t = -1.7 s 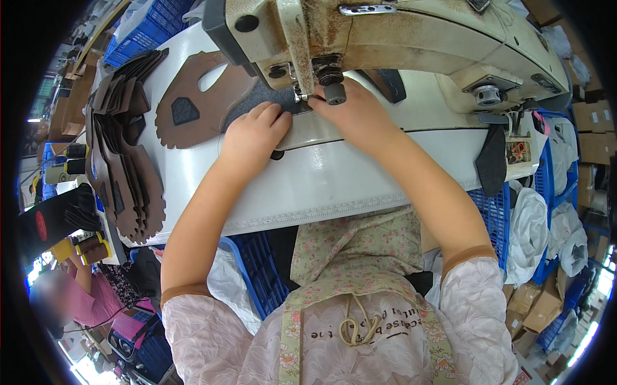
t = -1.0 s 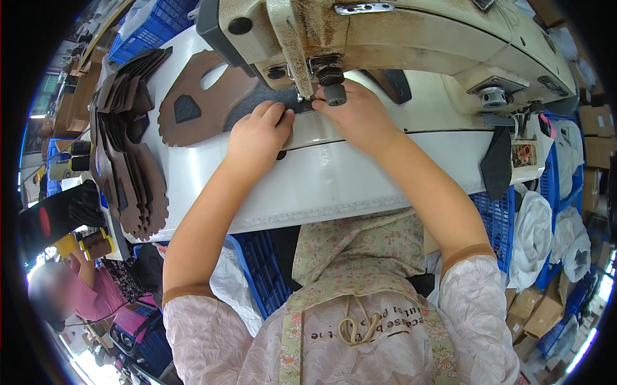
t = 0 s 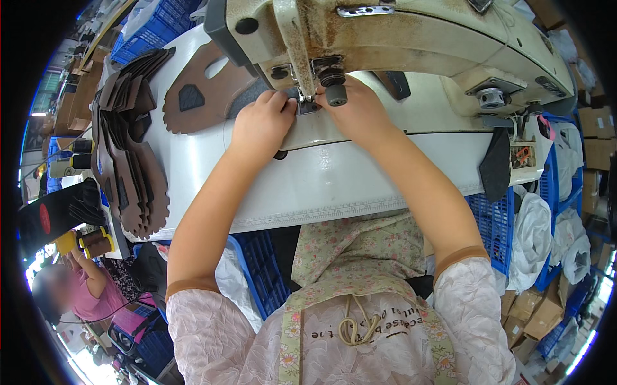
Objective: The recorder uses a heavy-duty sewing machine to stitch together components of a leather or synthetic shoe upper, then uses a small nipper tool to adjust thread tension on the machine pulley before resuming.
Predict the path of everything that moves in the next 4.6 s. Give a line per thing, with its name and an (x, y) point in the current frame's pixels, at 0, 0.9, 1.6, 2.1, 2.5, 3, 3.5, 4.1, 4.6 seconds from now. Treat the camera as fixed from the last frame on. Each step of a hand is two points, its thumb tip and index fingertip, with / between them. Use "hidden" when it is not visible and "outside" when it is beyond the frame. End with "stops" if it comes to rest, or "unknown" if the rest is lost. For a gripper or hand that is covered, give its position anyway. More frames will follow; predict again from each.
brown shoe upper with grey patches: (229, 89) (223, 88) (222, 83) (225, 83) (224, 94) (219, 98) (226, 93) (269, 98) (269, 98)
orange-handled thread snips: (527, 156) (527, 156) (527, 156) (527, 156) (531, 157) (535, 158) (545, 182) (521, 101) (529, 105)
left hand: (291, 111)/(286, 108) (288, 116)/(287, 108) (288, 112)/(290, 103) (285, 111)/(295, 101) (261, 107)/(272, 87) (263, 105)/(270, 89) (268, 108)/(277, 89) (423, 194)/(451, 161) (418, 193)/(441, 161)
right hand: (329, 107)/(325, 106) (332, 109)/(325, 102) (331, 106)/(326, 99) (332, 106)/(328, 98) (522, 155)/(520, 145) (534, 151)/(536, 148) (549, 172)/(546, 164) (519, 98)/(510, 92) (529, 101)/(523, 98)

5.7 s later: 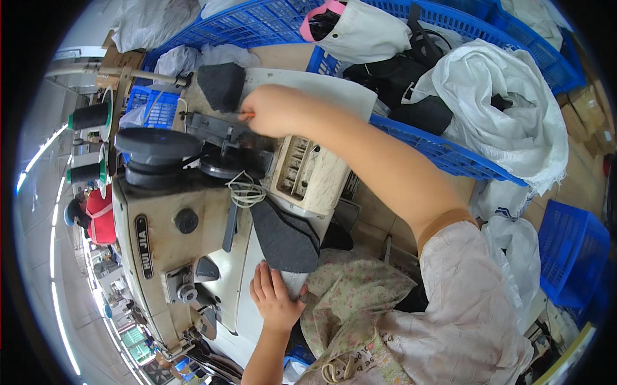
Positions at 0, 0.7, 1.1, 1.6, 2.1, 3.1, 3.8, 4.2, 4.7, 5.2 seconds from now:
orange-handled thread snips: (243, 116) (252, 133) (252, 137) (252, 138) (254, 136) (252, 155) (249, 122) (253, 127) (268, 144) (279, 153)
left hand: (304, 285)/(275, 268) (308, 295)/(276, 282) (308, 297)/(277, 284) (309, 300)/(277, 286) (311, 300)/(278, 287) (311, 304)/(276, 292) (306, 283)/(275, 264) (309, 289)/(280, 266) (310, 319)/(297, 291) (92, 209)/(99, 210)
right hand: (255, 120)/(248, 119) (262, 139)/(254, 140) (266, 141)/(255, 139) (268, 140)/(254, 135) (268, 137)/(253, 132) (265, 152)/(259, 143) (260, 129)/(250, 127) (268, 123)/(252, 121) (291, 159)/(260, 146) (291, 163)/(254, 151)

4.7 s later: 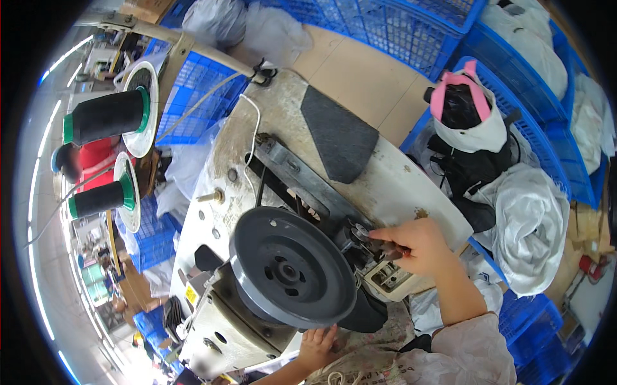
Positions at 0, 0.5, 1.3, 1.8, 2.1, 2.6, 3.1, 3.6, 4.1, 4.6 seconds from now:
orange-handled thread snips: (390, 248) (393, 256) (400, 250) (406, 247) (424, 232) (305, 128) (294, 128) (299, 123) (291, 122) (297, 128)
left hand: (338, 345)/(335, 326) (136, 278)/(146, 277) (255, 96)/(266, 110) (267, 86)/(276, 96) (268, 70)/(275, 99) (234, 80)/(245, 89) (248, 138)/(248, 137) (273, 132)/(271, 130) (265, 131)/(264, 129) (269, 124)/(265, 126)
right hand: (394, 254)/(371, 234) (396, 262)/(366, 240) (397, 257)/(379, 235) (403, 256)/(381, 233) (412, 231)/(399, 214) (282, 132)/(288, 126) (282, 143)/(289, 143) (290, 136)/(290, 141) (280, 135)/(278, 139) (284, 140)/(281, 142)

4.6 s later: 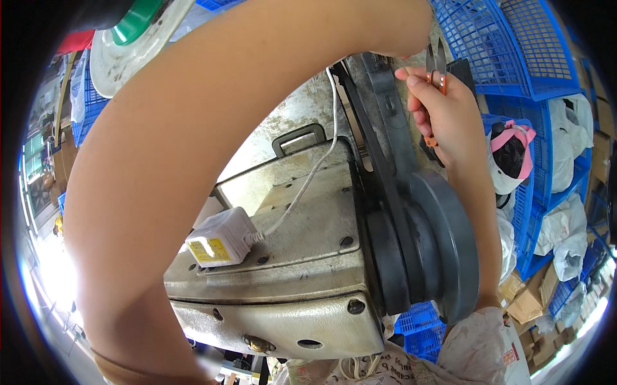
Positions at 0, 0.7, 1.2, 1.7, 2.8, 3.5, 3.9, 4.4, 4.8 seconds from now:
orange-handled thread snips: (436, 85) (434, 90) (437, 90) (436, 91) (437, 93) (439, 93) (438, 94) (454, 132) (432, 203)
left hand: (399, 49)/(384, 44) (360, 59)/(344, 55) (373, 65)/(364, 53) (375, 67)/(363, 53) (370, 64)/(364, 53) (354, 60)/(362, 55) (370, 62)/(362, 52) (361, 50)/(359, 45) (394, 61)/(380, 57)
right hand: (412, 82)/(399, 76) (414, 92)/(400, 83) (416, 91)/(400, 83) (416, 92)/(401, 84) (418, 96)/(403, 87) (419, 94)/(404, 85) (418, 95)/(403, 85) (434, 136)/(423, 129) (428, 203)/(424, 198)

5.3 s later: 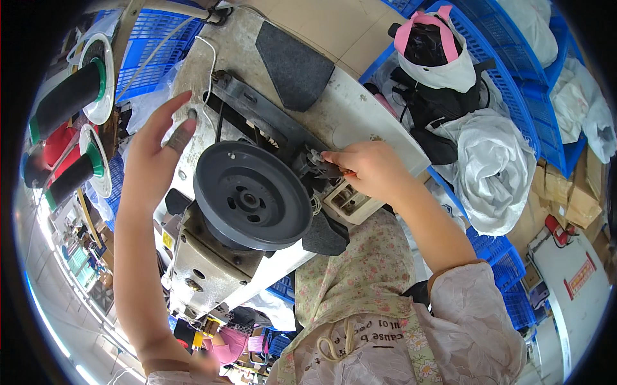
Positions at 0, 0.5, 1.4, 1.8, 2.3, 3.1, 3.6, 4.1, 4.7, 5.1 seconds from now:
orange-handled thread snips: (339, 170) (343, 179) (337, 175) (341, 174) (322, 191) (316, 198) (317, 198) (321, 198) (330, 185) (326, 185)
left hand: (193, 122)/(189, 95) (164, 211)/(150, 173) (165, 294)/(139, 242) (192, 173)/(200, 156) (283, 148)/(276, 147) (299, 153)/(295, 152) (302, 157)/(303, 158) (290, 161)/(287, 160) (289, 148)/(281, 147) (280, 150)/(279, 151)
right hand: (348, 170)/(325, 157) (347, 179)/(332, 167) (337, 169)/(332, 164) (340, 176)/(334, 166) (328, 197)/(324, 177) (318, 199)/(317, 178) (319, 197)/(319, 178) (319, 197)/(320, 179) stops

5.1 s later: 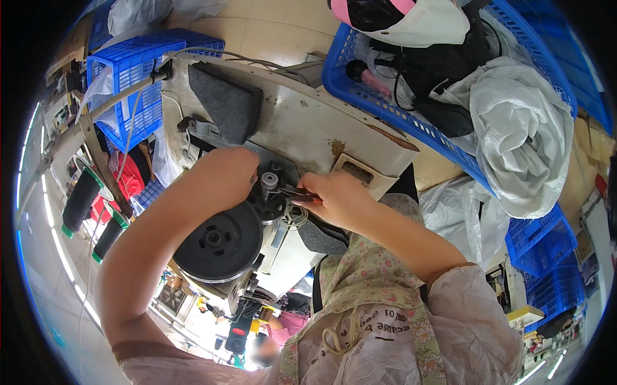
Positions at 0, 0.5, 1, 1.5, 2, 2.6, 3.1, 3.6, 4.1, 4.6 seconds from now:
orange-handled thread snips: (305, 195) (301, 191) (302, 191) (308, 189) (301, 170) (320, 163) (297, 186) (326, 180) (337, 190) hidden
left hand: (248, 178)/(249, 177) (231, 175)/(231, 174) (161, 150)/(158, 137) (145, 146)/(135, 152) (243, 175)/(264, 159) (236, 170)/(240, 163) (233, 172)/(234, 164) (164, 198)/(163, 193) (276, 349)/(276, 345) (301, 315)/(303, 312)
right hand: (300, 204)/(302, 191) (302, 194)/(296, 181) (304, 199)/(300, 185) (304, 198)/(301, 184) (275, 185)/(282, 187) (302, 175)/(313, 150) (282, 193)/(279, 165) (310, 194)/(301, 165) (348, 194)/(326, 190) (386, 85)/(399, 63)

